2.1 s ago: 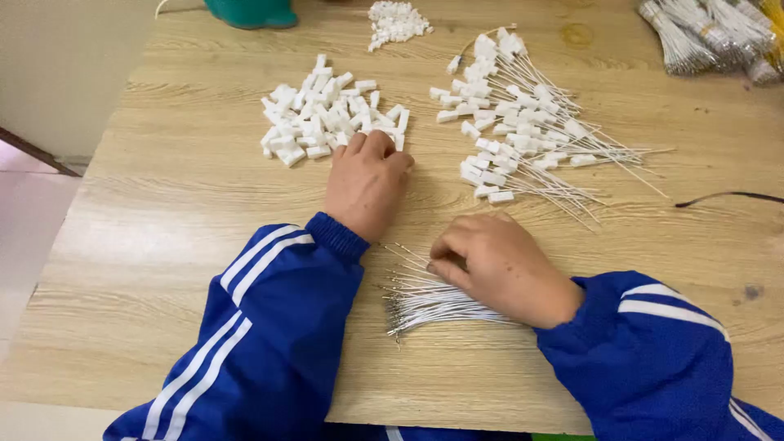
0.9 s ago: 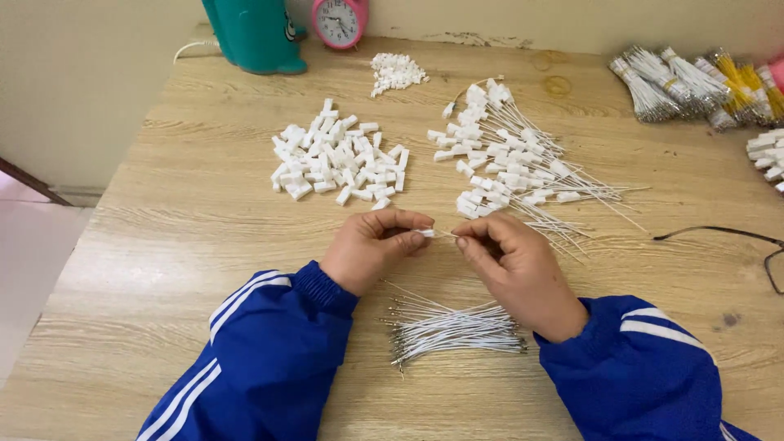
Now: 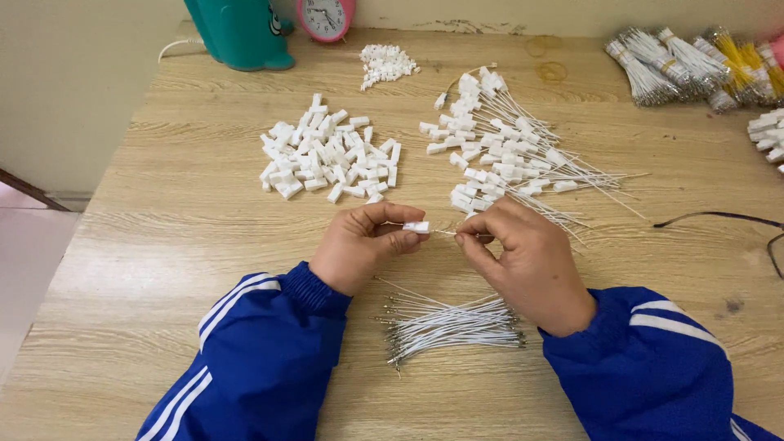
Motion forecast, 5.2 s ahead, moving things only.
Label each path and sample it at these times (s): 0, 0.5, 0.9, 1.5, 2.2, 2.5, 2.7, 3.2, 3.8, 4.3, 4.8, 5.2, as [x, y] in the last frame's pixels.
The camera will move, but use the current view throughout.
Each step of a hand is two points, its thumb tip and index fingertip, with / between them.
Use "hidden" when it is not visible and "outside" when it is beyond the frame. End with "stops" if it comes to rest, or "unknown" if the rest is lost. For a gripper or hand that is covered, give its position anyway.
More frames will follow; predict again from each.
white plastic connector housing: [416, 228] [418, 231] [422, 237] [426, 240] [474, 192] hidden hidden hidden hidden hidden hidden hidden
white plastic connector housing: hidden hidden hidden hidden hidden [371, 200] [374, 200] [382, 199] [387, 201] [387, 191] [409, 210] [411, 217]
left hand: [419, 240]/[419, 217] [421, 244]/[420, 221] [426, 249]/[424, 225] [432, 252]/[430, 229] [362, 198]/[367, 175] [371, 210]/[367, 195] [384, 216]/[378, 199] [382, 206]/[386, 185] [388, 204]/[395, 190] [386, 198]/[392, 183] [407, 218]/[413, 203] [412, 225]/[422, 202]
right hand: [463, 234]/[464, 240] [463, 231]/[466, 238] [456, 236]/[457, 244] [454, 238]/[456, 242] [492, 197]/[492, 193] [465, 226]/[465, 216] [416, 284]/[424, 276] [412, 298]/[426, 295] [387, 284]/[394, 276] [401, 244]/[406, 233] [443, 227]/[440, 221] [439, 224]/[437, 223]

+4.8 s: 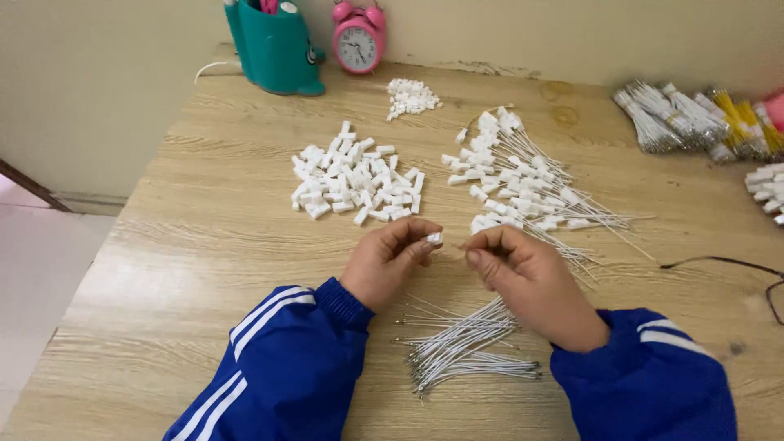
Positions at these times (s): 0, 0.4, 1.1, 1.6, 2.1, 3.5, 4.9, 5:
white plastic connector housing: [434, 238] [437, 245] [435, 248] [440, 248] [446, 254] [495, 226] hidden hidden
thin white wire with metal terminal: [464, 249] [463, 255] [473, 257] [481, 258] [481, 261] [518, 230] hidden hidden
left hand: [431, 245]/[438, 231] [438, 252]/[449, 231] [436, 252]/[431, 238] [432, 241]/[435, 235] [438, 249]/[437, 243] [398, 221]/[398, 209] [478, 355]/[468, 331] [483, 352]/[471, 336]
right hand: [472, 257]/[468, 251] [468, 254]/[465, 252] [475, 258]/[473, 258] [477, 256]/[478, 255] [474, 257]/[479, 262] [498, 229]/[503, 223] [490, 239]/[489, 229] [499, 233]/[499, 226]

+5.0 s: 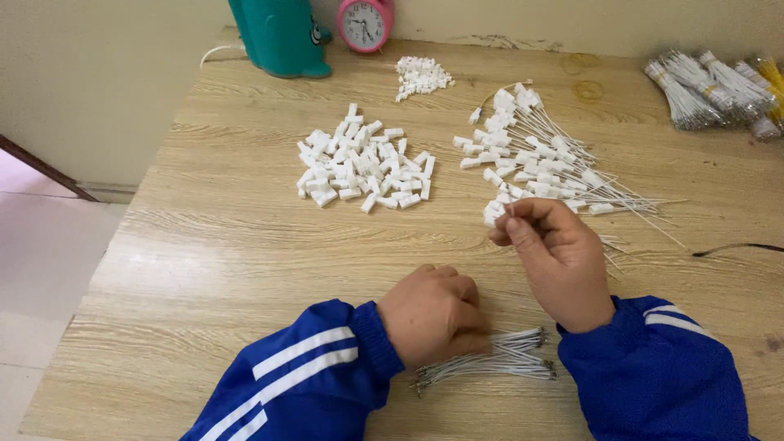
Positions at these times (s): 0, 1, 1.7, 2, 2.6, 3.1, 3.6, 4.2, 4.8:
white plastic connector housing: hidden [425, 229] [448, 242] stops
thin white wire with metal terminal: [511, 214] [493, 242] [495, 249] [499, 250] stops
left hand: [493, 347]/[481, 329] [419, 235]/[427, 216] [448, 252]/[450, 232] [444, 253]/[450, 233] [447, 259]/[453, 238] [450, 260]/[453, 240] [442, 250]/[448, 233] [449, 255]/[454, 237] [448, 255]/[452, 238]
right hand: [512, 222]/[512, 214] [489, 238]/[485, 239] [484, 245]/[481, 250] [489, 250]/[485, 257] [486, 257]/[486, 269] [485, 256]/[485, 264] [491, 248]/[490, 248] [486, 251]/[486, 252] [481, 254]/[484, 255]

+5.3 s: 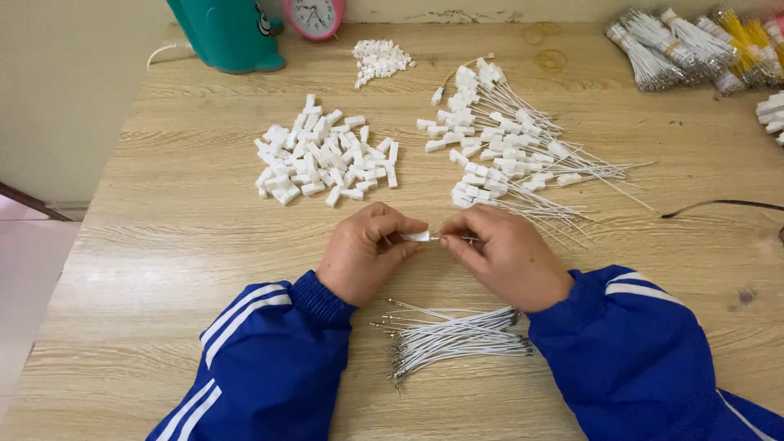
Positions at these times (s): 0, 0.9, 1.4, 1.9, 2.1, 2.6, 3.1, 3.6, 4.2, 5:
white plastic connector housing: [416, 236] [432, 211] hidden hidden hidden hidden hidden hidden hidden hidden
thin white wire with metal terminal: [462, 239] [472, 214] hidden hidden hidden hidden hidden hidden hidden hidden
thin white wire with metal terminal: hidden hidden hidden hidden hidden [438, 235] [443, 244] [463, 234] [466, 235] [449, 241]
left hand: [418, 248]/[422, 227] [398, 231]/[400, 193] [362, 205]/[354, 189] [372, 210]/[356, 199] [383, 204]/[370, 198] [391, 208]/[406, 197] [400, 218]/[412, 208] [407, 231]/[411, 201] [411, 232]/[415, 203] [419, 235]/[422, 222]
right hand: [445, 241]/[449, 234] [463, 220]/[460, 212] [423, 290]/[427, 283] [416, 307]/[429, 302] [430, 278]/[433, 269] [443, 244]/[436, 235] [450, 249]/[443, 254] [458, 234]/[454, 233] [457, 231]/[455, 235] [454, 239]/[454, 250]

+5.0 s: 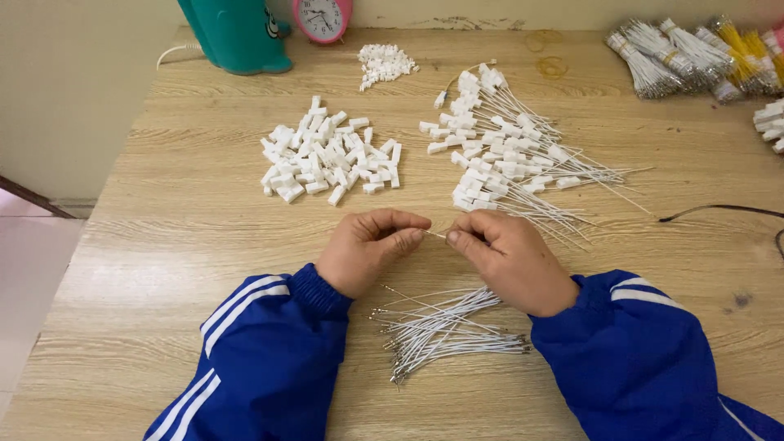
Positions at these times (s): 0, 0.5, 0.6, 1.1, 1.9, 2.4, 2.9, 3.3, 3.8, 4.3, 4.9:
white plastic connector housing: hidden hidden hidden [416, 229] [421, 232] [419, 228] [422, 236] [422, 236] [425, 241] [479, 193] hidden
thin white wire with metal terminal: [448, 238] [456, 239] [459, 238] [469, 234] [468, 238] [466, 233] [461, 239] [459, 240] [459, 243] [513, 197] hidden
left hand: [419, 232]/[423, 219] [417, 228]/[421, 227] [421, 229]/[423, 229] [416, 231]/[427, 209] [416, 234]/[430, 208] [413, 229]/[426, 206] [416, 237]/[427, 209] [418, 241]/[417, 201] [421, 243]/[421, 208] [355, 195]/[360, 177] [377, 196]/[378, 197]
right hand: [453, 236]/[453, 246] [440, 240]/[438, 230] [440, 239]/[438, 234] [452, 233]/[450, 229] [447, 236]/[446, 233] [453, 232]/[450, 228] [447, 239]/[446, 238] [445, 241]/[447, 240] [440, 242]/[444, 242] [492, 192]/[498, 187] [416, 298]/[421, 289]

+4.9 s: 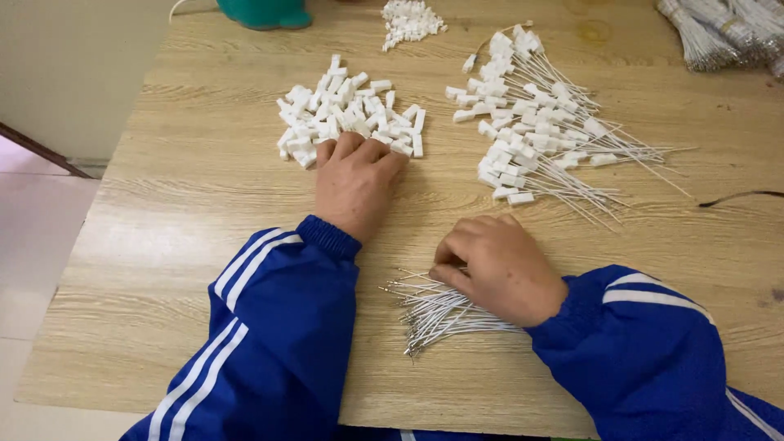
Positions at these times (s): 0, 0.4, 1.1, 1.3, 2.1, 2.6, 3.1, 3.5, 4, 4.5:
white plastic connector housing: hidden hidden [438, 194] [438, 195] [441, 200] [442, 202] [447, 207] stops
left hand: [399, 165]/[400, 165] [413, 177]/[420, 159] [428, 193]/[442, 184] [429, 195]/[443, 185] [431, 201]/[442, 191] [433, 200]/[443, 191] [436, 204]/[447, 192] [438, 204]/[448, 194] [438, 204]/[446, 196] [440, 208]/[446, 200]
right hand: [436, 273]/[441, 264] [423, 278]/[442, 276] [483, 208]/[481, 200] [485, 207]/[483, 199] [487, 201]/[490, 206] [487, 204]/[487, 206] [485, 203]/[486, 209] [483, 209]/[482, 212] [477, 208]/[475, 208] [471, 212]/[466, 213]

